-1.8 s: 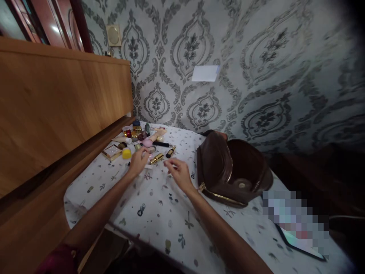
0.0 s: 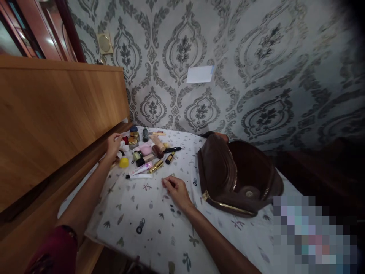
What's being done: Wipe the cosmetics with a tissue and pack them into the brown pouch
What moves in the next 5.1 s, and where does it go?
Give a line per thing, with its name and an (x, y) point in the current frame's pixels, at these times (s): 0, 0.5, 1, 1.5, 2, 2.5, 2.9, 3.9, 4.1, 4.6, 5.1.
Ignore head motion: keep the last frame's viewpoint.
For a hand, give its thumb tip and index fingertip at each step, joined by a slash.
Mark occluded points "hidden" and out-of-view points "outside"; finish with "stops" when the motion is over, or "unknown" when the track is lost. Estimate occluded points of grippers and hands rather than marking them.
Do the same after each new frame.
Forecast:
white tissue: hidden hidden hidden hidden hidden hidden hidden (171, 189) (186, 185) (174, 182) hidden
frosted jar with gold lid: (133, 142) (133, 142) (133, 142) (133, 142) (133, 142) (133, 142) (136, 140) (192, 188) (198, 194) (182, 195) (172, 201)
right hand: (163, 180)/(164, 187) (164, 179)/(164, 187) (164, 178)/(164, 186) (164, 178)/(164, 186) (164, 178)/(164, 187) (163, 179)/(163, 186) (163, 180)/(164, 187) (189, 193)/(184, 185) (189, 192)/(188, 187) (170, 202)/(175, 183) (169, 211)/(170, 189)

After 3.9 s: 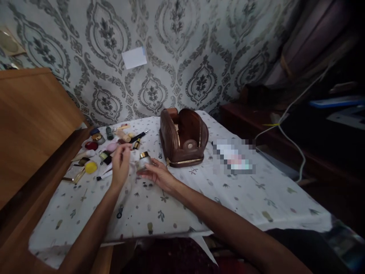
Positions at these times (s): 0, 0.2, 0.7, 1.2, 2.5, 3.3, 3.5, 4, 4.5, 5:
white tissue: (131, 169) (144, 160) (137, 163) hidden (132, 162) (144, 163) (139, 161) (134, 166) (142, 162) (137, 168)
frosted jar with gold lid: (144, 160) (149, 162) (144, 171) (138, 180) (139, 169) (150, 164) (149, 163) (146, 165) (152, 162) (147, 169)
left hand: (129, 148)/(134, 146) (148, 159)/(152, 153) (143, 160)/(146, 160) (136, 165)/(138, 159) (135, 156)/(141, 157) (144, 163)/(149, 154) (140, 160)/(144, 150) (135, 155)/(137, 160) (143, 162)/(145, 157) (138, 157)/(144, 159)
right hand: (145, 165)/(146, 162) (146, 164)/(150, 161) (140, 180)/(141, 164) (139, 187)/(134, 169) (139, 182)/(139, 166) (144, 167)/(148, 157) (145, 165)/(148, 159) (146, 166)/(144, 159) (154, 154)/(148, 156) (150, 161)/(145, 156)

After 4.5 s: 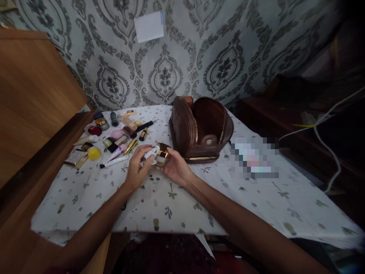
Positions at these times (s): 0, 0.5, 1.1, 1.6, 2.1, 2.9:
white tissue: (151, 155) (144, 161) (158, 155) (142, 161) (141, 158) (156, 153)
frosted jar with gold lid: (160, 155) (154, 162) (162, 153) (153, 156) (150, 159) (165, 155)
left hand: (152, 156)/(154, 150) (147, 149)/(153, 151) (159, 164)/(166, 155) (145, 149)/(147, 146) (143, 147)/(146, 150) (159, 166)/(164, 160)
right hand: (165, 147)/(158, 148) (160, 154)/(154, 148) (164, 147)/(159, 149) (162, 154)/(159, 152) (160, 157)/(151, 151) (166, 145)/(160, 150)

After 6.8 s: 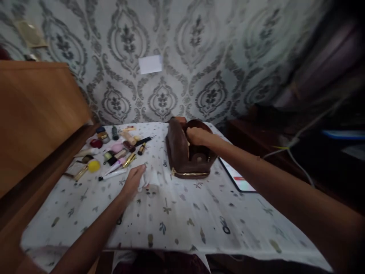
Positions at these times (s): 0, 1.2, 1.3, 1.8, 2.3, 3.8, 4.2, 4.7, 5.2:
white tissue: (142, 180) hidden hidden hidden (145, 172) (148, 166) (145, 169) (150, 168) (147, 166)
frosted jar with gold lid: (104, 137) (104, 135) (103, 132) (143, 175) (145, 183) (155, 166) (153, 169) (154, 171) (153, 165)
left hand: (148, 165)/(147, 172) (112, 133)/(104, 134) (109, 130)/(103, 130) (149, 176)/(144, 175) (148, 159)/(147, 166) (148, 168)/(147, 158) (150, 170)/(145, 157) (157, 180)/(151, 160) (151, 175)/(149, 156)
right hand: (189, 138)/(188, 139) (128, 179)/(121, 173) (132, 172)/(130, 166) (132, 193)/(135, 177) (136, 196)/(142, 179) (161, 161)/(154, 160) (155, 167)/(155, 165) (156, 165)/(151, 166) (159, 163)/(156, 165)

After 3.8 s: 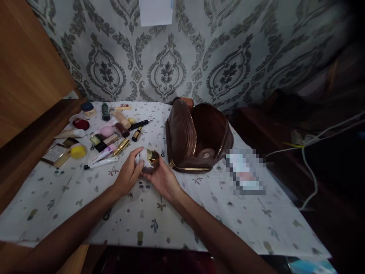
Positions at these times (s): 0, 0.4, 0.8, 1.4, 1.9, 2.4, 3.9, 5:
white tissue: (143, 158) (139, 161) (145, 161) (141, 159) (142, 159) (141, 161) (135, 160) (134, 171)
frosted jar with gold lid: (151, 160) (150, 163) (150, 170) (149, 163) (146, 167) (145, 169) (145, 160) (147, 181)
left hand: (142, 161)/(142, 147) (145, 163)/(140, 145) (153, 175)/(146, 152) (146, 170)/(144, 147) (151, 174)/(147, 149) (144, 169)/(148, 154) (142, 162)/(141, 150) (137, 159)/(143, 162)
right hand: (159, 155)/(150, 151) (151, 162)/(152, 157) (153, 160)/(147, 158) (157, 158)/(153, 157) (153, 163)/(154, 161) (153, 161)/(152, 162) (153, 163)/(156, 153) (134, 191)/(141, 158)

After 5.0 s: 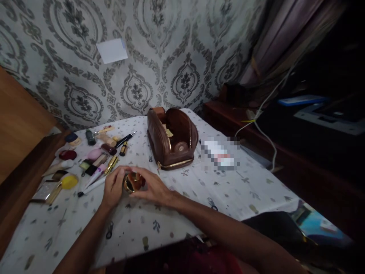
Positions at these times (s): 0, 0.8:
frosted jar with gold lid: (133, 183) (135, 172)
left hand: (124, 169)/(131, 171) (116, 166)/(123, 164)
right hand: (128, 200)/(129, 168) (132, 188)/(136, 160)

